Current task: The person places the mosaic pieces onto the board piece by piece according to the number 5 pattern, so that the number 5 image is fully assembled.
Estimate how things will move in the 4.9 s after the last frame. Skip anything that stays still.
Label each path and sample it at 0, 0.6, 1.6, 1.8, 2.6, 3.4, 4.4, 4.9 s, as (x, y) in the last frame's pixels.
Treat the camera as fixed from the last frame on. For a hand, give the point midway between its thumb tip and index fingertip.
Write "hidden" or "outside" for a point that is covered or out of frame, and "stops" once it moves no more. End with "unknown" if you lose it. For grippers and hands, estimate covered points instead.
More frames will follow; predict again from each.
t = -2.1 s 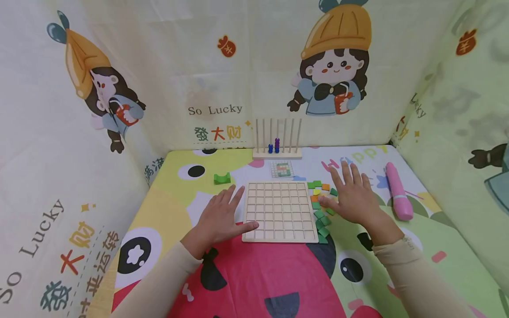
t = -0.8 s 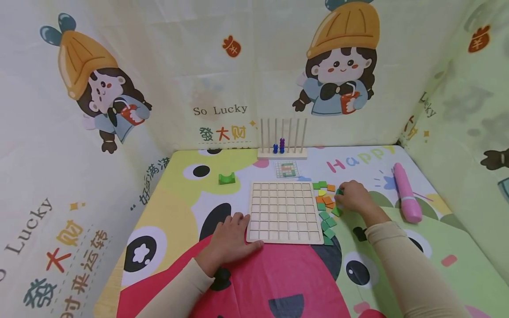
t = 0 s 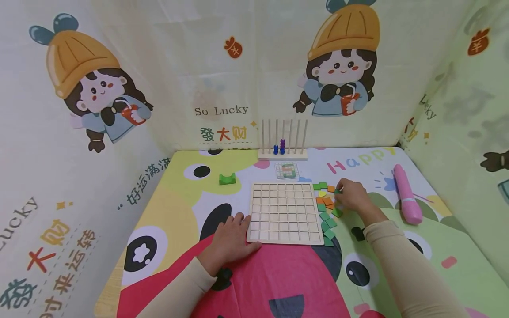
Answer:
dark green mosaic piece with a cut corner: (338, 191) (317, 184) (274, 193) stops
right hand: (339, 194) (319, 184) (275, 192) (273, 192) (272, 194) (292, 188) (335, 187) (332, 188)

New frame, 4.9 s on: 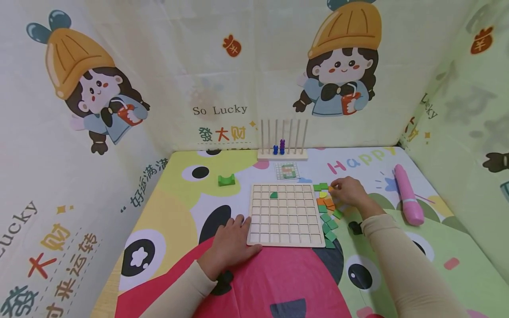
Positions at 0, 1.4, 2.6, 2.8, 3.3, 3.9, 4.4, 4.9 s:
orange square mosaic piece: (332, 189) (299, 186) (273, 201) stops
right hand: (333, 189) (300, 187) (272, 202) (272, 203) (273, 203) (292, 194) (328, 193) (330, 202)

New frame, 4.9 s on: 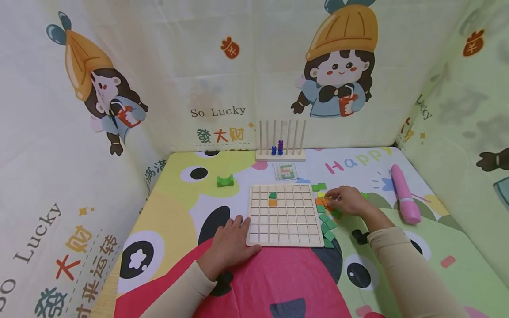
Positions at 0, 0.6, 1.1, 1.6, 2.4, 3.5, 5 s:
orange square mosaic piece: (326, 202) (327, 203) (323, 201) (304, 200) (272, 208) stops
right hand: (328, 202) (329, 204) (327, 202) (306, 201) (274, 209) (272, 212) (318, 195)

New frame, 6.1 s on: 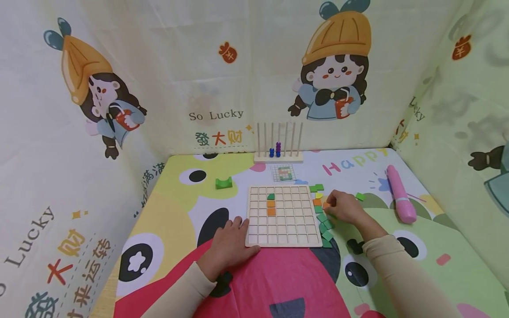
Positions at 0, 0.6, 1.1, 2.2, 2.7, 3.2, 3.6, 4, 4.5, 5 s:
orange square mosaic piece: (326, 206) (327, 203) (317, 196) (280, 205) (279, 209) stops
right hand: (329, 209) (330, 204) (318, 195) (282, 206) (280, 210) (281, 212) (280, 212) (284, 205) (305, 197) (319, 202)

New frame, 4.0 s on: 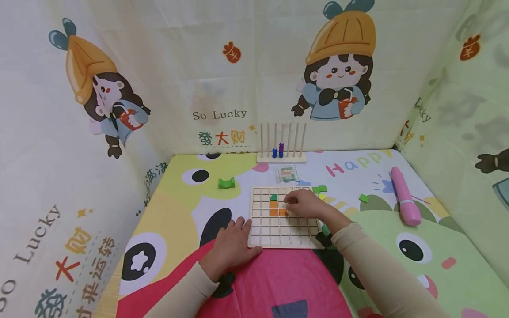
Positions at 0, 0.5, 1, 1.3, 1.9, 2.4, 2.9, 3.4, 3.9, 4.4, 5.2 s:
orange square mosaic piece: (320, 203) (320, 203) (320, 203) (320, 203) (319, 203) (319, 202) (317, 200) (299, 206) (291, 211) stops
right hand: (286, 206) (308, 198) (322, 203) (321, 205) (319, 205) (320, 206) (316, 202) (300, 208) (291, 212) stops

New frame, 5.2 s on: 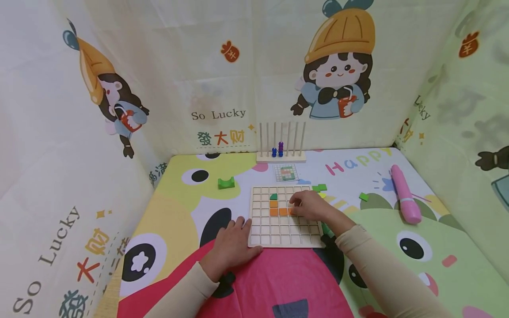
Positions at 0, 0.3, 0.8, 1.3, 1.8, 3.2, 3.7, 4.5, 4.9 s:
light green square mosaic piece: (323, 187) (323, 187) (323, 187) (323, 187) (325, 189) (281, 197) stops
right hand: (291, 209) (296, 203) (324, 191) (325, 188) (328, 190) (284, 196) (283, 197) (298, 193) (313, 188)

